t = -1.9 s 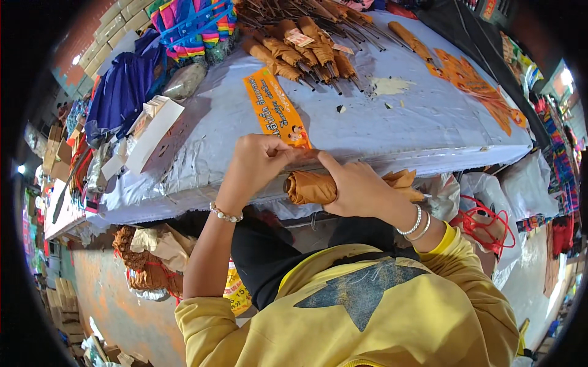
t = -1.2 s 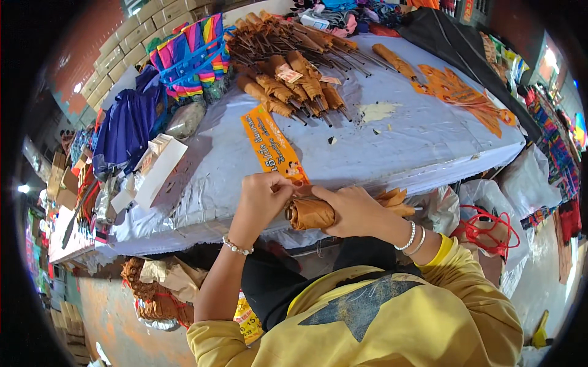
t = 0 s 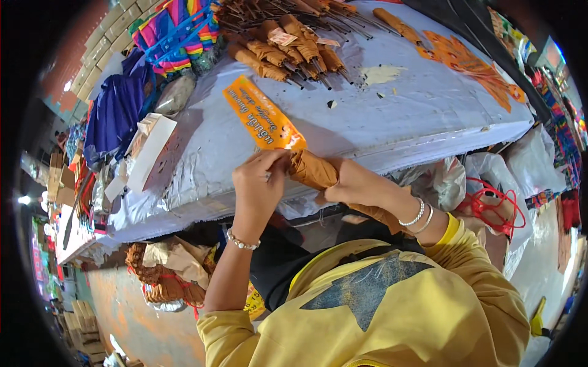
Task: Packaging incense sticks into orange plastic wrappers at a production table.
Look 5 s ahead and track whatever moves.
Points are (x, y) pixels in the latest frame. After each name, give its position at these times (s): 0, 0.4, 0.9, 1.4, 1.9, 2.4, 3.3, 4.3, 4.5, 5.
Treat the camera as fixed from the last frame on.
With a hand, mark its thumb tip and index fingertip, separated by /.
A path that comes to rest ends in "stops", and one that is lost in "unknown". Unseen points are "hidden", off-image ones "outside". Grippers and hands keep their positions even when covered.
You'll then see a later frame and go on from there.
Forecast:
folded brown umbrella with metal shaft and tag: (326, 176) (319, 178) (321, 180) (321, 179) (358, 201) (363, 203) (360, 182) (250, 185) (255, 183) (236, 189)
orange printed plastic sleeve: (265, 117) (275, 110) (267, 117) (268, 118) (299, 137) (300, 135) (256, 121) (144, 161) (153, 165) (168, 171)
left hand: (283, 164)/(287, 150) (287, 155)/(285, 148) (287, 152)/(276, 149) (292, 156)/(252, 129) (295, 178)/(296, 144) (308, 191)/(303, 138) (303, 168)/(286, 132) (171, 163)/(170, 141) (177, 161)/(174, 148) (192, 168)/(191, 156)
right hand: (323, 197)/(316, 180) (319, 201)/(316, 177) (319, 202)/(318, 173) (325, 196)/(322, 170) (332, 211)/(324, 207) (346, 218)/(325, 216) (310, 189)/(286, 126) (349, 213)/(332, 211) (332, 209)/(317, 173) (289, 211)/(269, 151)

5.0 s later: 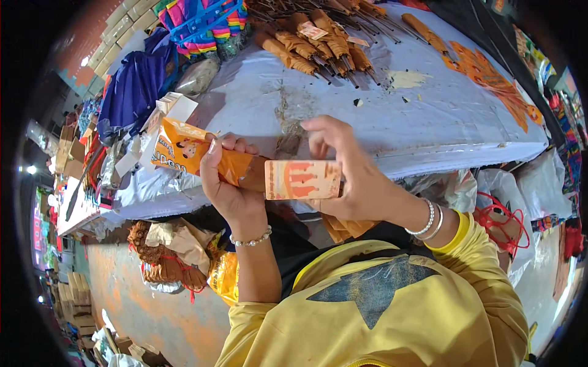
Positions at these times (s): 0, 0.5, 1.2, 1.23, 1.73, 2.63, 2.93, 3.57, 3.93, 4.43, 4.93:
folded brown umbrella with metal shaft and tag: (259, 174) (273, 174) (271, 182) (271, 183) (270, 183) (261, 182) (250, 131) (253, 168) (228, 166) (174, 127) (171, 142)
orange printed plastic sleeve: (188, 149) (191, 153) (187, 159) (187, 159) (183, 162) (175, 159) (237, 119) (244, 165) (218, 163) (165, 122) (166, 136)
left hand: (215, 148)/(214, 137) (217, 148)/(216, 141) (214, 155)/(212, 144) (214, 155)/(212, 144) (211, 157)/(209, 146) (221, 153)/(210, 137) (289, 178)/(290, 147) (220, 142)/(226, 143) (192, 136)/(197, 135) (162, 122)/(171, 113) (147, 140)/(162, 103)
right hand: (311, 203)/(299, 141) (314, 189)/(300, 180) (307, 182)/(298, 165) (307, 182)/(298, 165) (300, 195)/(294, 171) (320, 196)/(309, 160) (316, 201)/(304, 205) (320, 185)/(323, 157) (323, 204)/(329, 215) (337, 224)/(338, 222) (358, 237)/(354, 237)

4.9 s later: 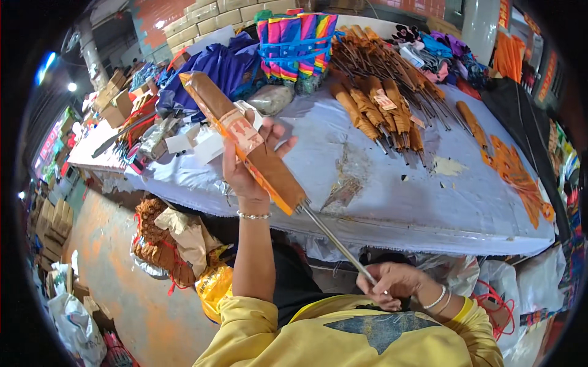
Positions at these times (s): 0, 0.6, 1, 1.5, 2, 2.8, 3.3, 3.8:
folded brown umbrella with metal shaft and tag: (253, 151) (264, 149) (246, 173) (276, 157) (281, 106) (300, 83) (352, 86) (392, 48)
orange printed plastic sleeve: (244, 143) (255, 145) (238, 168) (268, 152) (276, 100) (297, 76) (350, 79) (390, 45)
left hand: (226, 137)/(252, 113) (244, 136)/(256, 122) (207, 156)/(225, 110) (246, 121)/(251, 124) (340, 160)/(343, 158) (307, 136)/(307, 132) (357, 172)/(360, 178) (267, 180)/(268, 177)
right hand: (375, 288)/(370, 287) (403, 239)/(403, 228) (393, 286)/(388, 288) (401, 249)/(405, 252) (373, 239)/(372, 230) (367, 257)/(368, 230) (381, 242)/(380, 219) (431, 139)/(429, 126)

